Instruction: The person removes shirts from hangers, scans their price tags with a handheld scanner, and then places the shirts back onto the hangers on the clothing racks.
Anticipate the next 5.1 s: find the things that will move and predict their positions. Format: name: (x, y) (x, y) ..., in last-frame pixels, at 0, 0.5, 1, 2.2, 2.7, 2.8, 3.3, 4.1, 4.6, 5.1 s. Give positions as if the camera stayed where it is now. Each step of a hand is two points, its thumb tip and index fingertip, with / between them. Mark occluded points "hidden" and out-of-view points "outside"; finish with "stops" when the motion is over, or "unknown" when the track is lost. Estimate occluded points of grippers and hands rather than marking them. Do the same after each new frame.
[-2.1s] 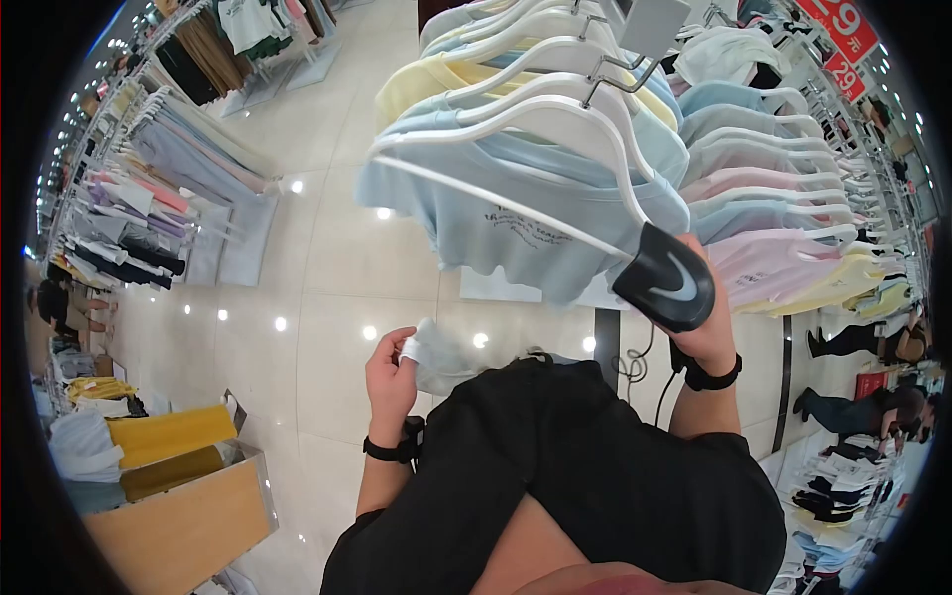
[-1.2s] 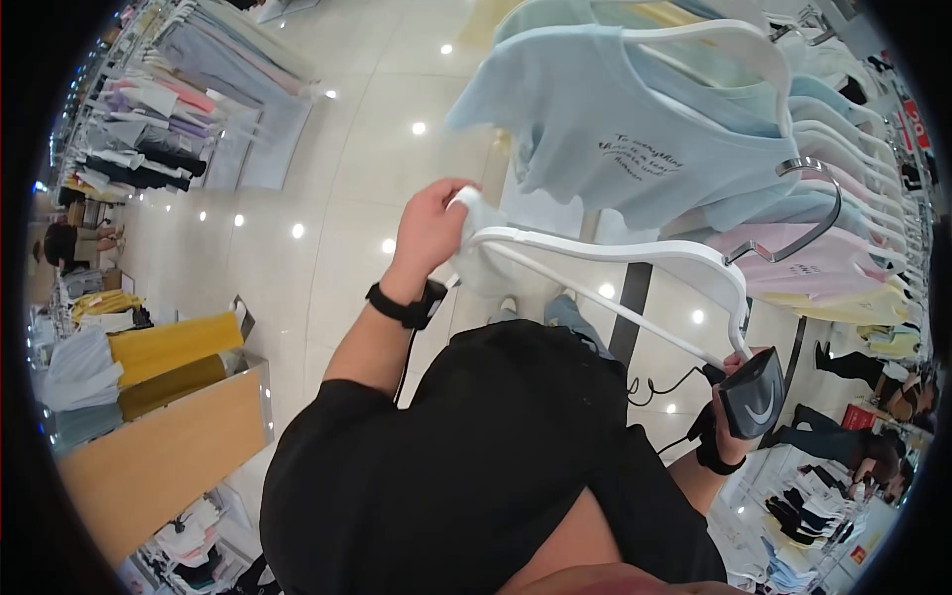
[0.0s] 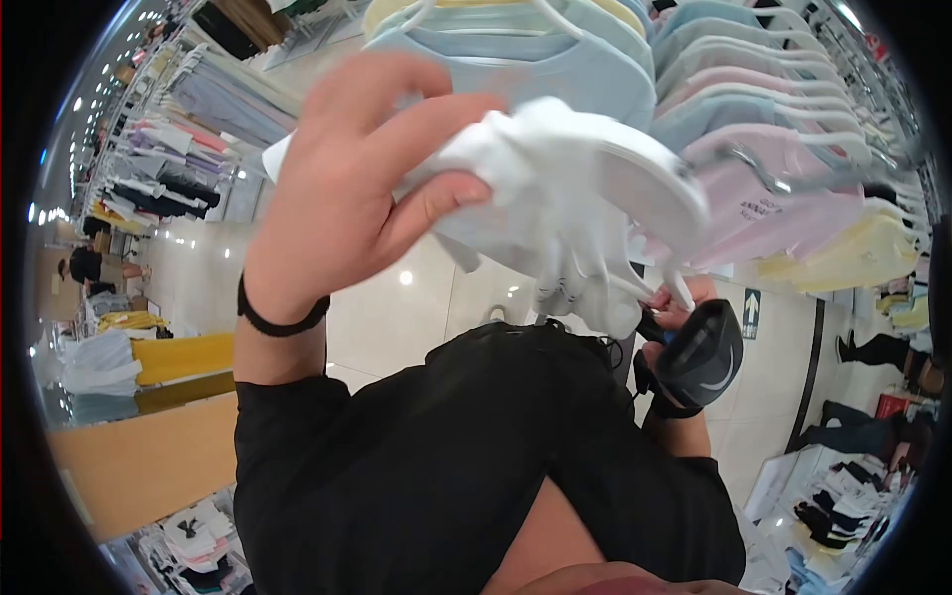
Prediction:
black handheld barcode scanner: (699, 353) (670, 246) (570, 238) (620, 269) (659, 268) (648, 267) (643, 288) (706, 227) (638, 169) (649, 316)
white HOLIDAY T-shirt: (543, 223) (502, 250) (489, 278) (533, 286) (525, 275) (530, 275) (502, 259) (521, 186) (471, 146) (503, 129)
white plastic hanger: (610, 156) (565, 221) (523, 246) (508, 253) (536, 255) (534, 255) (491, 221) (530, 32) (467, 24) (489, 8)
left hand: (455, 149)/(476, 89) (464, 225)/(469, 197) (431, 249)/(442, 221) (465, 270)/(470, 252) (438, 255)/(448, 238) (450, 263)/(460, 249) (410, 228)/(417, 220) (400, 85)/(414, 57) (367, 77)/(372, 56) (392, 144)/(393, 136)
right hand: (634, 327)/(654, 314) (635, 270)/(646, 243) (564, 282)/(571, 246) (588, 301)/(601, 277) (616, 287)/(625, 280) (607, 294)/(616, 273) (623, 309)/(646, 252) (653, 241)/(683, 209) (596, 195)/(625, 156) (614, 331)/(624, 322)

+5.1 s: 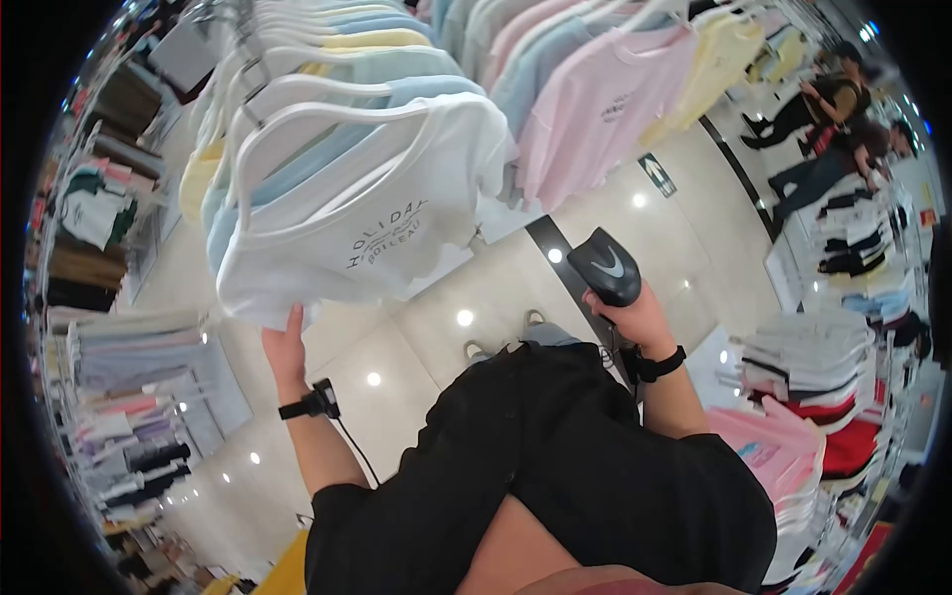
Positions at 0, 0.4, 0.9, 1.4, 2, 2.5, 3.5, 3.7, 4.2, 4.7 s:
black handheld barcode scanner: (605, 268) (627, 304) (666, 347) (690, 323) (712, 321) (705, 224) (751, 209) (753, 210) (755, 214) (757, 217)
white HOLIDAY T-shirt: (375, 223) (381, 218) (403, 213) stops
pink lettered T-shirt: (607, 107) (607, 107) (607, 107) (607, 107) (607, 107) (608, 93) (732, 111) (733, 113) (739, 120) (680, 114)
left hand: (291, 303)/(284, 295) (291, 295)/(290, 288) (406, 351)/(406, 352) (593, 259)/(584, 258) (615, 195)/(601, 185) (626, 183)/(621, 178) (701, 186)/(697, 172) (701, 189)/(698, 175) (703, 194)/(702, 179) (666, 235)/(656, 222)
right hand: (590, 302)/(591, 288) (620, 334)/(627, 319) (657, 361)/(661, 364) (682, 336)/(686, 339) (704, 329)/(706, 335) (712, 236)/(710, 229) (763, 229)/(753, 221) (764, 230)/(754, 223) (766, 235)/(756, 226) (768, 238)/(759, 226)

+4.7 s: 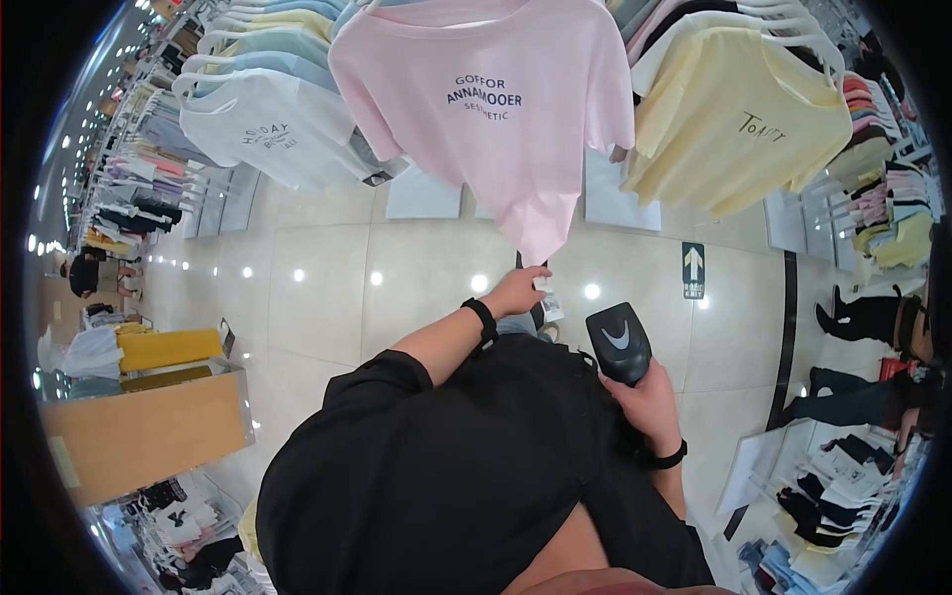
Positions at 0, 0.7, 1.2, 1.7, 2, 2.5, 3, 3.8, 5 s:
black handheld barcode scanner: (619, 342) (611, 311) (650, 220) (520, 200) (454, 189) (566, 154) (586, 35) outside (466, 133)
pink lettered T-shirt: (488, 112) (483, 96) (476, 65) (434, 146) (398, 170) (428, 177) (442, 201) (404, 216) (472, 140)
white plastic hanger: hidden outside outside (481, 156) (417, 181) (461, 160) (482, 66) outside outside
left hand: (539, 291)/(544, 272) (359, 28)/(348, 14) (357, 11)/(350, 1) (406, 174)/(409, 158) (392, 194)/(398, 185) (364, 177)/(377, 183) (415, 207)/(416, 218) (374, 213)/(381, 221) (422, 243)/(443, 201)
right hand: (604, 380)/(616, 357) (601, 346)/(607, 323) (589, 252)/(608, 211) (524, 206)/(518, 166) (473, 197)/(456, 161) (531, 178)/(551, 131) (539, 80)/(552, 39) outside (431, 168)/(439, 112)

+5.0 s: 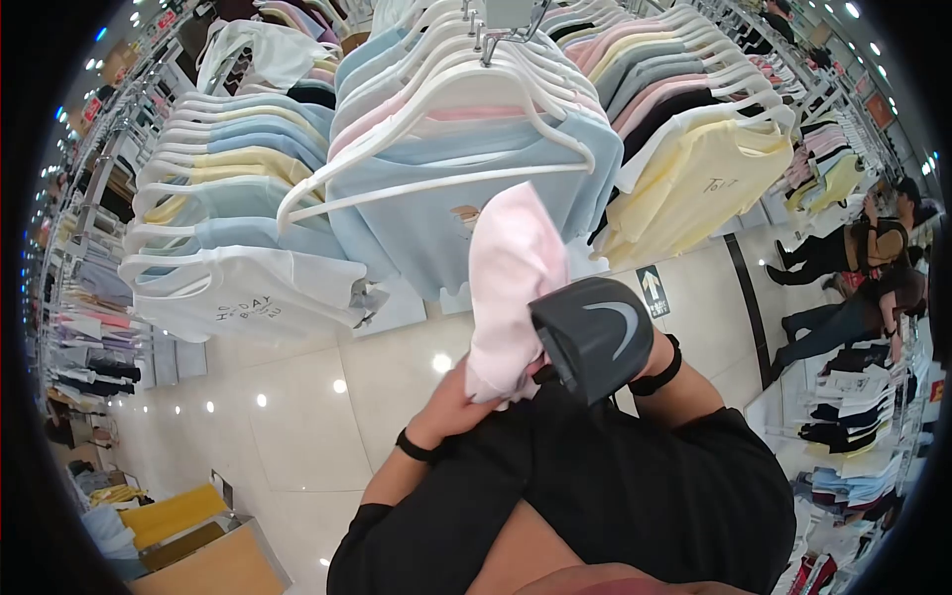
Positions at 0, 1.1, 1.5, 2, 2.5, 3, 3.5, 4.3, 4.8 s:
black handheld barcode scanner: (592, 336) (733, 313) (718, 301) (673, 308) (717, 325) (735, 299) (774, 248) (784, 246) (764, 276)
pink lettered T-shirt: (510, 290) (458, 78) (479, 88) (480, 56) stops
yellow lettered T-shirt: (702, 186) (702, 186) (702, 186) (702, 186) (711, 184) (691, 183) (705, 202) (672, 268) (731, 312)
white plastic hanger: (771, 119) (771, 119) (771, 119) (771, 119) (781, 117) (781, 118) (786, 124) (788, 136) (788, 136)
left hand: (506, 407)/(509, 362) outside outside (668, 137)/(673, 100) (737, 128)/(730, 106) (679, 134)/(684, 146) (687, 161)/(694, 174) (740, 220)/(731, 231) (838, 261)/(817, 260)
right hand: (571, 377)/(545, 312) (720, 342)/(702, 315) (706, 335)/(691, 299) (683, 328)/(683, 316) (719, 348)/(719, 334) (733, 322)/(731, 312) (760, 266)/(761, 251) (784, 269)/(773, 245) (773, 287)/(746, 251)

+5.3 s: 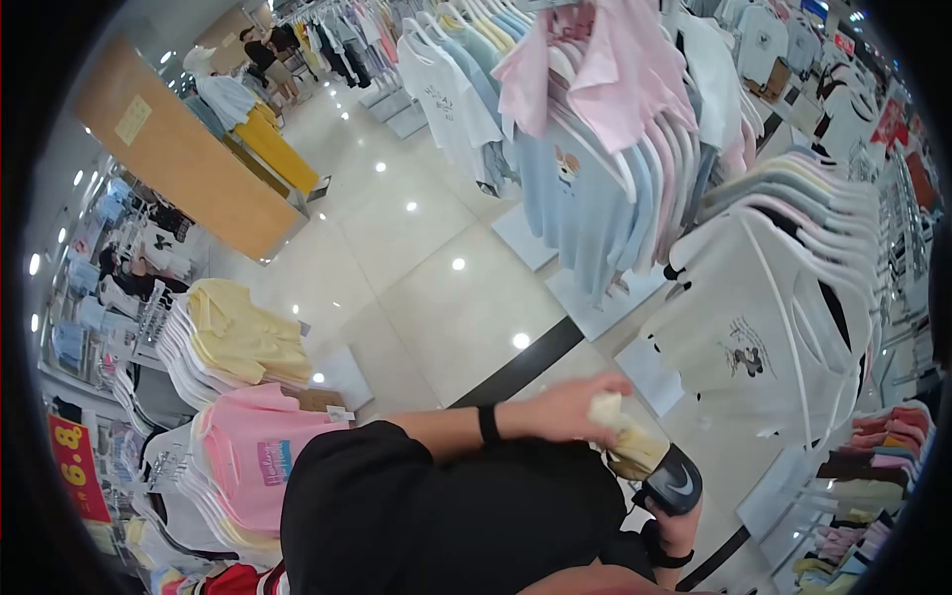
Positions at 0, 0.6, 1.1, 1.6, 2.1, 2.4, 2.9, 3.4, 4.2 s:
black handheld barcode scanner: (672, 482) (616, 471) (617, 431) (591, 386) (702, 423) (703, 406) (706, 411) (603, 436) (590, 463)
yellow lettered T-shirt: (628, 436) (635, 395) (589, 268) (606, 259) (569, 307) (612, 377) (616, 405) (609, 362) (604, 370)
left hand: (615, 431)/(626, 397) (607, 382)/(624, 385) (562, 226)/(587, 214) (572, 168)/(620, 149) (515, 160)/(527, 152) (579, 342)/(590, 297) (596, 400)/(606, 397) (579, 347)/(599, 370) (579, 356)/(597, 377)
right hand: (644, 502)/(672, 465) (592, 472)/(633, 421) (587, 446)/(613, 400) (582, 403)/(614, 350) (659, 444)/(683, 409) (659, 437)/(676, 398) (677, 414)/(684, 400) (571, 458)/(582, 449) (559, 483)/(571, 476)

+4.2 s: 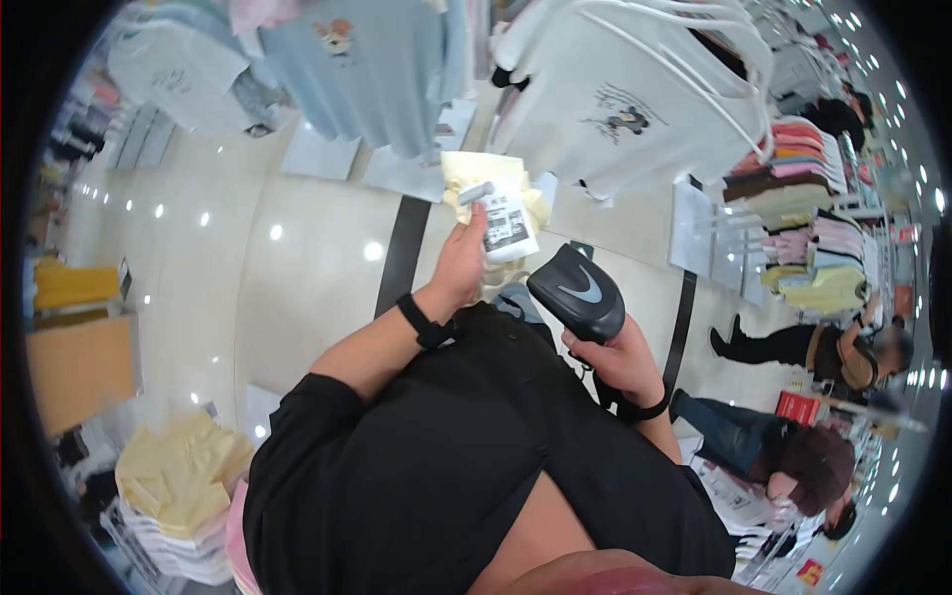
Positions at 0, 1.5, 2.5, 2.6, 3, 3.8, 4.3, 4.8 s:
black handheld barcode scanner: (577, 295) (602, 298) (756, 323) (731, 333) (678, 350) (724, 306) (738, 217) (740, 150)
yellow lettered T-shirt: (491, 208) (544, 234) outside outside (759, 8) stops
left hand: (471, 203)/(501, 213) (539, 222)/(564, 164) unknown
right hand: (565, 336)/(569, 321) (593, 336)/(592, 251) (730, 347)/(730, 309) unknown

